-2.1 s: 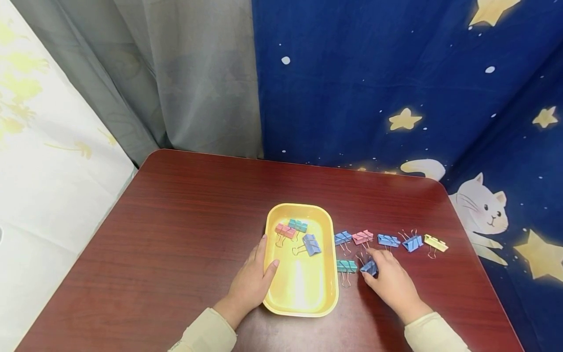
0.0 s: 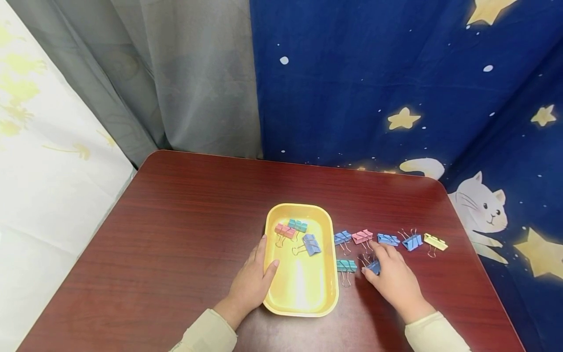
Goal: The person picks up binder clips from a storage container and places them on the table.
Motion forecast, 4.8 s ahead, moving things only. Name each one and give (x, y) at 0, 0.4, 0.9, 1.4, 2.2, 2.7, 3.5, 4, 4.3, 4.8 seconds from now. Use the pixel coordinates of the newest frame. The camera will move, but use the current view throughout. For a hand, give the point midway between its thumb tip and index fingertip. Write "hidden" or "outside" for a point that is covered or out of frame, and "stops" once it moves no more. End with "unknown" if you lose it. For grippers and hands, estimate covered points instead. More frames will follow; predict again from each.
right hand: (364, 257) (362, 246) (347, 236) (328, 234) (306, 242) (303, 244) stops

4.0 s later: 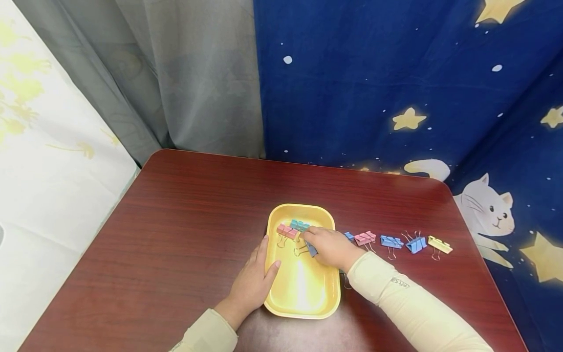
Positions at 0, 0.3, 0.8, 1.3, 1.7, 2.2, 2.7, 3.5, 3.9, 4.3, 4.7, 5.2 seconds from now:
blue binder clip: (312, 248) (312, 249) (311, 250) (310, 247) (312, 245) (313, 241) (322, 233) (353, 228) (367, 230) (380, 236) (389, 246) (393, 254)
right hand: (303, 245) (302, 246) (302, 248) (300, 247) (302, 245) (306, 240) (315, 234) (348, 229) (362, 230) (375, 236) (385, 244) (390, 252)

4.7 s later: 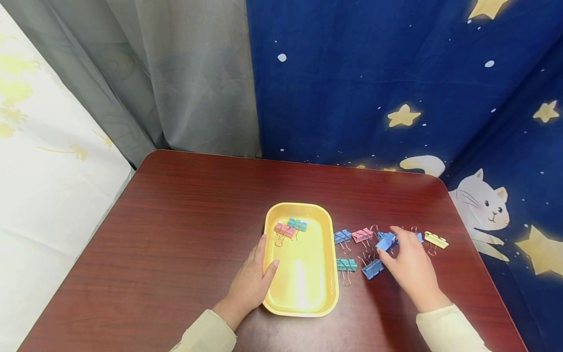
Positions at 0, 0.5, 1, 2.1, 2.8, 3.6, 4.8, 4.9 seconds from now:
blue binder clip: (386, 242) (391, 251) (394, 257) (395, 264) (396, 265) (397, 265) (394, 274) (394, 274)
right hand: (382, 240) (387, 249) (390, 255) (391, 263) (391, 264) (390, 259) (374, 230) (369, 228)

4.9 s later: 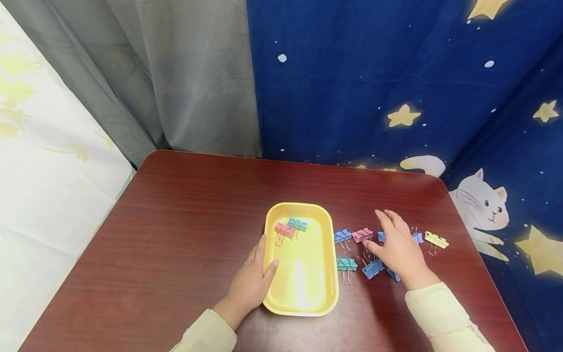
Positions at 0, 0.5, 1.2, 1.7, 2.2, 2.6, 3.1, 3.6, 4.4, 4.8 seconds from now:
right hand: (369, 228) (339, 225) (307, 225) (290, 229) (279, 230) (271, 231) (270, 231) (273, 233) (273, 234) (280, 231)

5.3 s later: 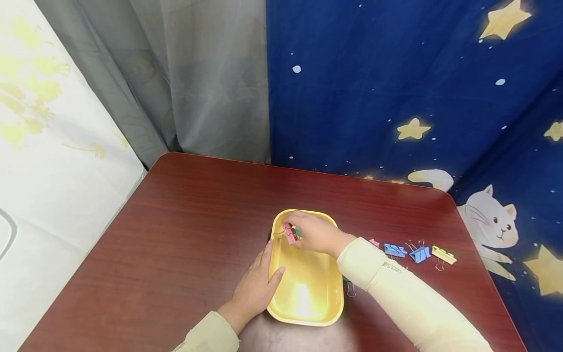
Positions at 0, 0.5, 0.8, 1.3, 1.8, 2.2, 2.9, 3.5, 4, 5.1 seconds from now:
pink binder clip: (289, 235) (299, 232) (309, 228) (328, 227) (349, 223) (372, 224) (401, 232) (417, 241) (427, 252) (431, 271)
right hand: (283, 236) (290, 231) (301, 229) (320, 225) (342, 222) (367, 222) (397, 230) (414, 239) (422, 252) (426, 271)

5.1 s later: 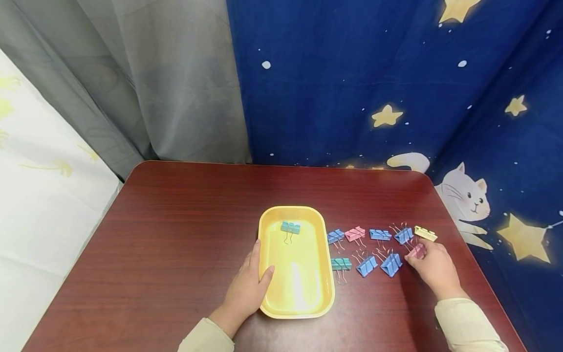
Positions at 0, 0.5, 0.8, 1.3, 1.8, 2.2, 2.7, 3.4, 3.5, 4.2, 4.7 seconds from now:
right hand: (411, 252) (412, 255) (412, 258) (412, 258) (412, 258) (412, 258) (411, 254) (412, 234) (408, 231) (366, 213) (332, 209)

